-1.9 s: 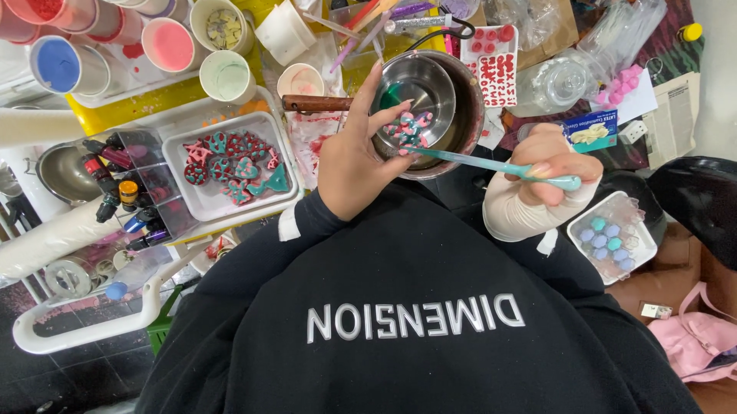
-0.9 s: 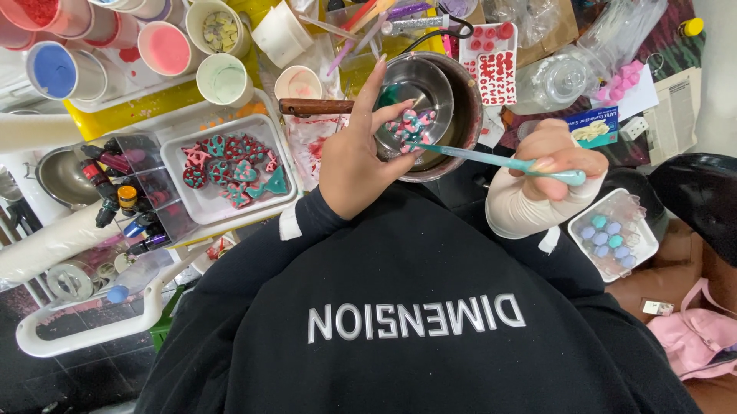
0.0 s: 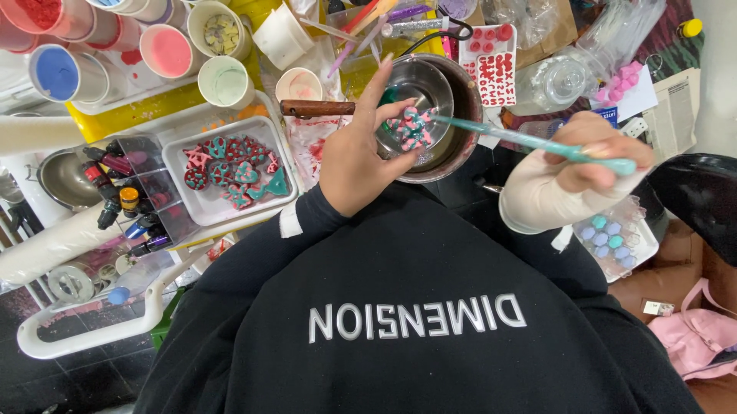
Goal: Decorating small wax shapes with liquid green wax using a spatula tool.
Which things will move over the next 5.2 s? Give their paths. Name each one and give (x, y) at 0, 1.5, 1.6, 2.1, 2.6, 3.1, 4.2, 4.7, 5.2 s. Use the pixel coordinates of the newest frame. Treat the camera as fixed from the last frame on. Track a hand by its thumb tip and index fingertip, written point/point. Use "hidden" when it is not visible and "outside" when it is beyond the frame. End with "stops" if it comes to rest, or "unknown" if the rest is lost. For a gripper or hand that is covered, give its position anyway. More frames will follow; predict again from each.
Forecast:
teal plastic dropper tool: (532, 141) (472, 121) (469, 122) (462, 126) (460, 131) (454, 131) (470, 139) (468, 131) (457, 138)
small pink and teal wax shape: (411, 129) (286, 210) (259, 216) (209, 226) (206, 217) (207, 200) stops
left hand: (415, 153)/(377, 62) (300, 227)/(243, 185) (279, 229)/(210, 202) (230, 228)/(167, 233) (225, 219)/(162, 228) (223, 218)/(158, 222) (395, 160)/(375, 156) (399, 135)/(388, 128) (394, 141)/(375, 140)
right hand: (597, 186)/(598, 155) (503, 120)/(502, 113) (503, 118)/(505, 107) (497, 125)/(495, 115) (497, 129)/(497, 115) (492, 126)/(494, 114) (498, 146)/(503, 130) (495, 146)/(502, 129) (473, 147)/(489, 142)

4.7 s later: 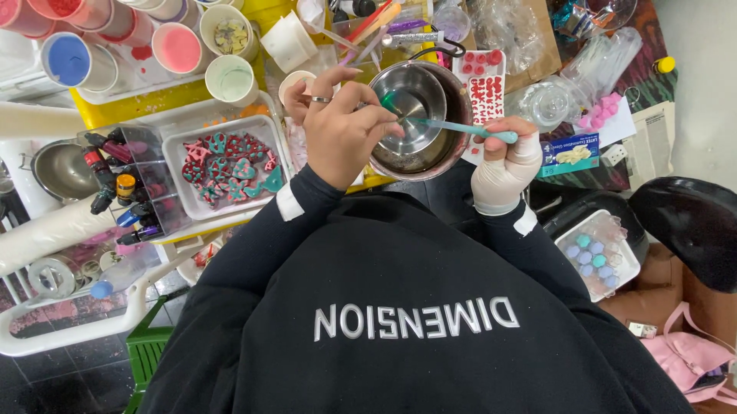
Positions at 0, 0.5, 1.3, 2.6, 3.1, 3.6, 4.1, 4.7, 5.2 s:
teal plastic dropper tool: (463, 128) (452, 132) (453, 130) (439, 128) (440, 129) (437, 131) (431, 134) (433, 133) (437, 136)
left hand: (398, 128)/(388, 120) (393, 133)/(375, 131) (378, 121)/(389, 114) (386, 124)/(379, 115) (383, 118)/(385, 115) (391, 124)/(376, 119) (393, 134)/(374, 121) (387, 120)/(376, 121) (374, 112)/(392, 114)
right hand: (488, 142)/(494, 128) (467, 140)/(482, 138) (471, 151)/(484, 140) (452, 151)/(467, 140) (453, 151)/(467, 139) (449, 153)/(465, 140) (436, 154)/(456, 145) stops

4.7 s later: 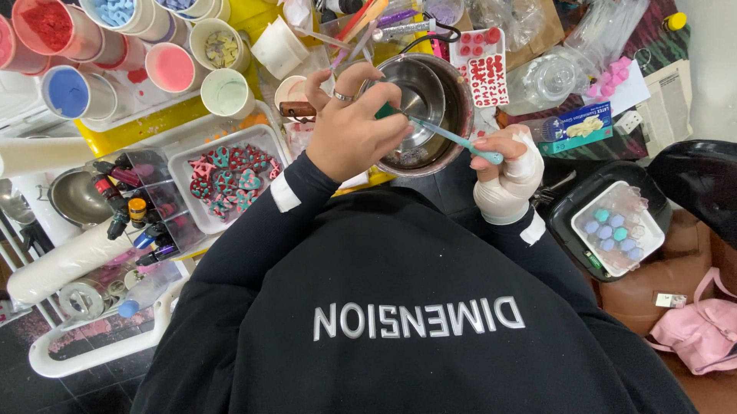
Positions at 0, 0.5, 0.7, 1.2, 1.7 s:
teal plastic dropper tool: (451, 137) (456, 139) (448, 139) (442, 140) (436, 146)
left hand: (403, 127)/(393, 130) (388, 120)/(407, 120) (405, 134)/(399, 125) (404, 158)/(378, 142) (376, 167)/(387, 165)
right hand: (463, 161)/(480, 145) (461, 157)/(478, 145) (454, 157)/(473, 148) (437, 166)/(460, 158) (437, 176)/(449, 168)

